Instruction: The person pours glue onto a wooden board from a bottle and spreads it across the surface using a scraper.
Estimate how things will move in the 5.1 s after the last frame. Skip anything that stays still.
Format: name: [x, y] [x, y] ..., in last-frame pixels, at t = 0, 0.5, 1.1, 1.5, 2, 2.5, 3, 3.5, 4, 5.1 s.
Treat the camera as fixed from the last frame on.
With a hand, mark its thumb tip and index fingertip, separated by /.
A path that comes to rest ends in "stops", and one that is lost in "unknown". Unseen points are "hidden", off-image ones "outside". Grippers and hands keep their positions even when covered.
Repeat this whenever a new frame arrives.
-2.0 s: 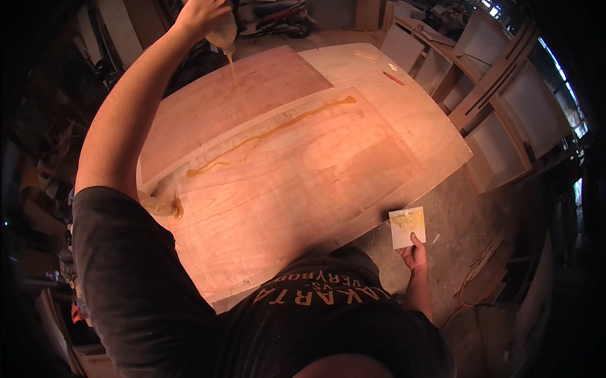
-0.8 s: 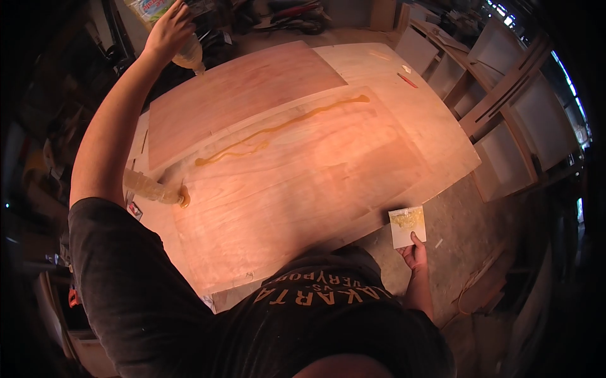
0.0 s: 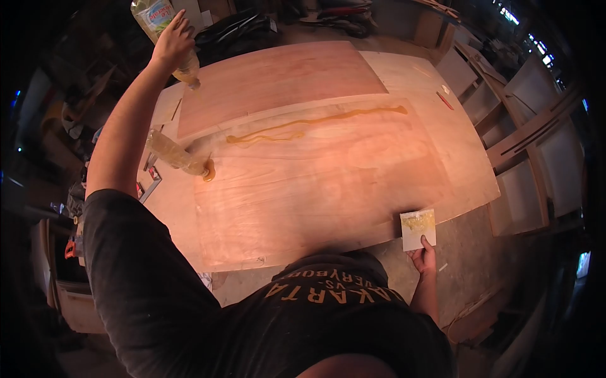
labeled plastic glue bottle: [165, 37] [155, 40] [160, 38] [164, 40] [181, 39] [199, 33] [244, 42] [303, 46] [334, 46] [342, 148]
white square scraper: [419, 230] [416, 230] [416, 232] [416, 232] [415, 230] [414, 231] [415, 231] [423, 195] [415, 186] [419, 171]
left hand: [179, 49]/[182, 44] [173, 49]/[178, 40] [181, 46]/[181, 43] [189, 41]/[187, 41] [198, 46]/[201, 39] [216, 42]/[220, 34] [265, 49]/[264, 46] [312, 62]/[316, 56] [342, 63]/[343, 59] [360, 156]/[349, 145]
right hand: [423, 236]/[419, 231] [423, 237]/[418, 231] [422, 239]/[418, 233] [421, 239]/[418, 233] [421, 236]/[417, 231] [421, 237]/[417, 231] [421, 238]/[418, 231] [430, 200]/[423, 193] [423, 187]/[415, 184] [426, 170]/[417, 169]

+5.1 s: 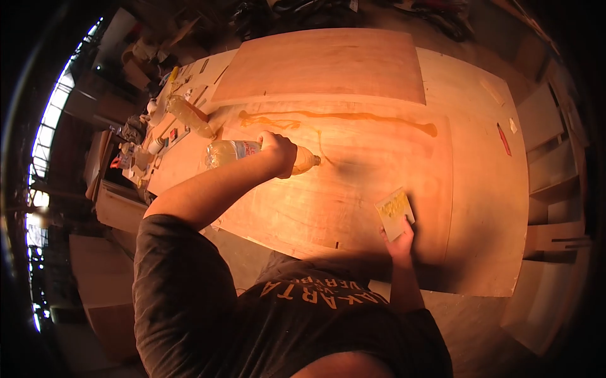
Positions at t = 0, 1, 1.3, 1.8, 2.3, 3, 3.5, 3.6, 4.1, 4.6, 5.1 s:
labeled plastic glue bottle: [259, 157] [277, 198] [270, 207] [237, 184] [150, 170] [155, 173] [153, 171] [152, 171] [158, 172] stops
white square scraper: [396, 215] [333, 183] [333, 181] [328, 175] [330, 198] [305, 211] [314, 210] [321, 209] [398, 184] [423, 128] [434, 119]
left hand: [277, 170]/[278, 154] [283, 206]/[275, 185] [280, 216]/[274, 196] [246, 196]/[244, 177] [156, 167]/[150, 164] [159, 168]/[153, 172] [164, 169]/[152, 177] [166, 172]/[153, 181] [240, 193]/[235, 192] [283, 189]/[276, 191] [283, 187]/[276, 190]
right hand: [405, 217]/[396, 210] [336, 192]/[339, 186] [336, 188]/[338, 184] [338, 189]/[334, 174] [330, 215]/[328, 195] [301, 221]/[307, 213] [312, 218]/[319, 207] [318, 217]/[325, 206] [395, 190]/[398, 176] [422, 142]/[418, 127] [436, 131]/[431, 116]

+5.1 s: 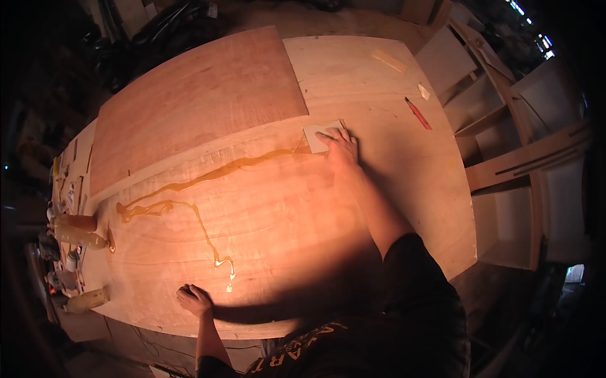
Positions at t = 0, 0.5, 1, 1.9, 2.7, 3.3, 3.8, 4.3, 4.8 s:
white square scraper: [324, 136] [326, 136] [325, 137] [328, 134] [317, 130] [331, 151] [349, 172] [359, 200] [345, 206]
left hand: [191, 285]/[186, 288] [191, 285]/[186, 288] [191, 285]/[186, 288] [191, 285]/[186, 288] [190, 285]/[185, 288] [191, 285]/[185, 288] [192, 285]/[184, 287] [183, 325]/[184, 327] [250, 370]/[251, 371]
right hand: [332, 151]/[319, 134] [333, 151]/[321, 134] [334, 150]/[322, 135] [341, 144]/[329, 130] [338, 136]/[323, 129] [348, 155]/[332, 148] [371, 176]/[355, 170] [378, 198]/[361, 195] [365, 208]/[346, 203]

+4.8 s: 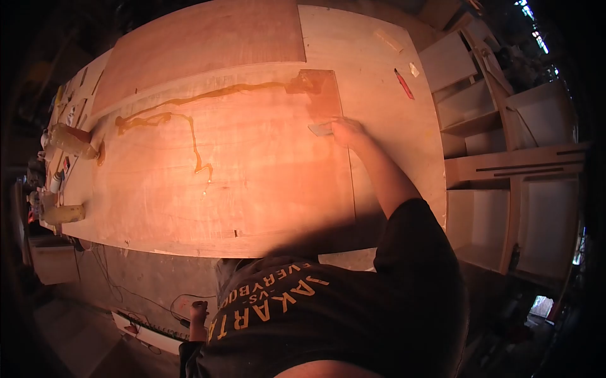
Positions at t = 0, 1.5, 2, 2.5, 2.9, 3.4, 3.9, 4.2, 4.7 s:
white square scraper: [323, 129] [330, 179] [345, 224] [361, 221] [330, 92] [293, 78] [293, 76] [295, 76] [312, 144]
left hand: [207, 303]/[207, 306] [192, 277]/[189, 273] [195, 271]/[193, 266] [192, 272]/[190, 268] [191, 276]/[190, 274] [217, 316]/[215, 319] [210, 307]/[210, 305] [218, 311]/[217, 307] [208, 288]/[210, 289]
right hand: [340, 132]/[324, 127] [346, 184]/[329, 174] [355, 234]/[344, 222] [365, 232]/[356, 221] [331, 105]/[329, 89] [301, 89]/[291, 75] [300, 86]/[292, 74] [303, 84]/[294, 75] [324, 152]/[315, 146]

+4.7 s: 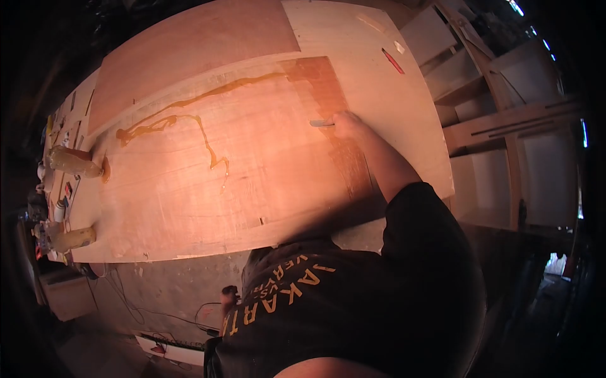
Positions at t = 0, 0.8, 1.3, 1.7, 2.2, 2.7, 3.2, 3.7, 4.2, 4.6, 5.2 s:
white square scraper: [323, 123] [343, 214] [302, 79] [268, 70] [266, 70] [269, 75] [314, 166] [326, 223] [285, 105] [241, 77] [245, 76]
left hand: [236, 287]/[238, 288] [218, 288]/[214, 285] [216, 282]/[218, 282] [231, 296]/[230, 297] [236, 294]/[232, 295] [237, 297]/[235, 299] [219, 283]/[217, 281] [209, 291]/[210, 292] [210, 288]/[208, 286] [215, 294]/[213, 295] [218, 291]/[215, 291]
right hand: [336, 129]/[325, 124] [361, 221]/[348, 211] [311, 92]/[305, 81] [276, 76]/[266, 68] [275, 74]/[265, 67] [278, 77]/[272, 72] [330, 172]/[319, 167] [343, 228]/[330, 219] [297, 118]/[290, 104] [250, 83]/[240, 74] [251, 84]/[244, 76]

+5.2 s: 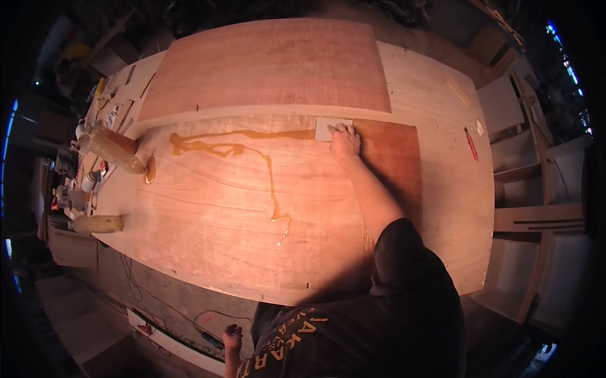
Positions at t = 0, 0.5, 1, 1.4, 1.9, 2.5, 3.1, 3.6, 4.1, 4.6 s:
white square scraper: [332, 129] [330, 140] [350, 258] [345, 308] [406, 321] [302, 129] [303, 126] [303, 140] [325, 269] [321, 310]
left hand: [240, 328]/[236, 325] [239, 329]/[236, 327] [226, 311]/[224, 307] [215, 313]/[214, 310] [216, 318]/[215, 315] [226, 335]/[224, 334] [225, 332]/[222, 330] [228, 335]/[224, 330] [214, 314]/[212, 309] [209, 313]/[207, 310]
right hand: [336, 141]/[330, 128] [339, 147]/[336, 144] [363, 269]/[354, 258] [358, 317]/[350, 306] [389, 336]/[413, 314] [302, 141]/[299, 125] [306, 135]/[301, 124] [311, 147]/[306, 140] [338, 282]/[329, 269] [337, 317]/[327, 306]

